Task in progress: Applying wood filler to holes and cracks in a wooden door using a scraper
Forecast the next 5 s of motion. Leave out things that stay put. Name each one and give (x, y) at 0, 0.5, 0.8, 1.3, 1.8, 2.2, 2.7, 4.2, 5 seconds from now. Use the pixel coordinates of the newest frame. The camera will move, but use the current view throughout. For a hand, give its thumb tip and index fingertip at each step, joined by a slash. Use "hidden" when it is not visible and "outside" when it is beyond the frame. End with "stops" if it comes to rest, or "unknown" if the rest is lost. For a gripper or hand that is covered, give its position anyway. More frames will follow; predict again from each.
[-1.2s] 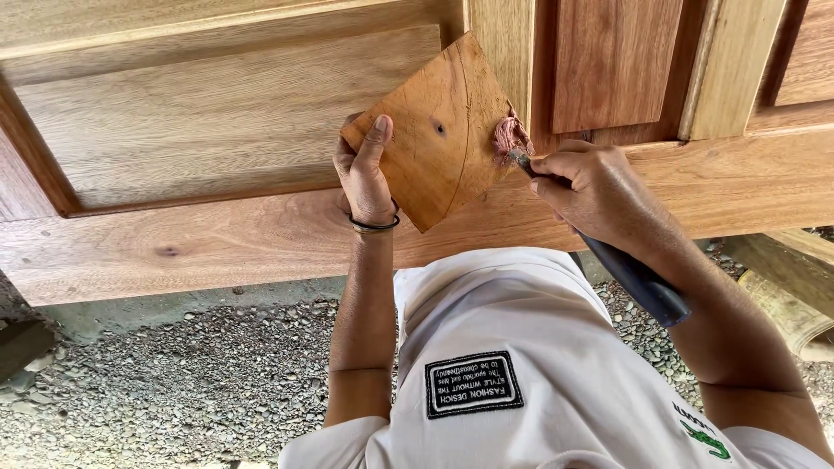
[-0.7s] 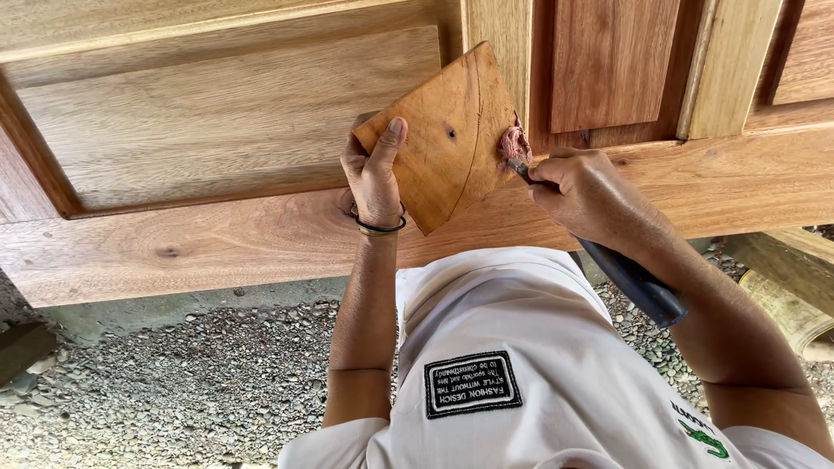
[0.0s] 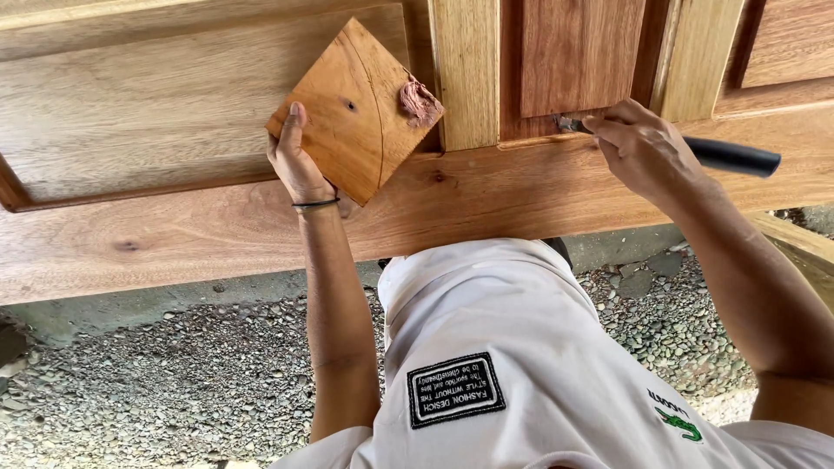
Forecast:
metal scraper with long black handle: (670, 145) (682, 109) (682, 93) (680, 84) (677, 152) (645, 168) (603, 192) (607, 184) (619, 175)
right hand: (597, 140)/(585, 124) (600, 124)/(581, 118) (603, 121)/(580, 118) (607, 124)/(581, 117) (600, 144)/(590, 127) (585, 138)/(581, 126) (572, 143)/(566, 147) (564, 134)/(558, 133) (576, 133)/(570, 142)

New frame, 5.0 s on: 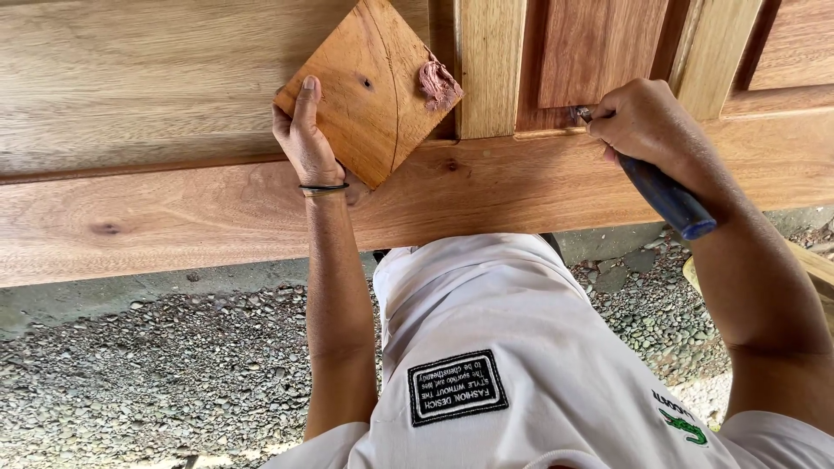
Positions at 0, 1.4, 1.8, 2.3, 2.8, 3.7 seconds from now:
square wooden board with pink filler: (369, 91) (414, 97) (425, 107) (399, 89) (377, 98) (377, 98)
metal scraper with long black handle: (641, 172) (603, 216) (593, 218) (661, 224) (709, 109) (703, 74)
left hand: (308, 84)/(301, 81) (346, 84)/(334, 77) (367, 91)/(360, 95) (332, 83)/(323, 89) (315, 93)/(305, 88) (313, 93)/(305, 89)
right hand: (600, 128)/(592, 137) (529, 161)/(520, 144) (530, 161)/(526, 164) (593, 182)/(579, 173) (622, 125)/(605, 114) (619, 129)/(599, 118)

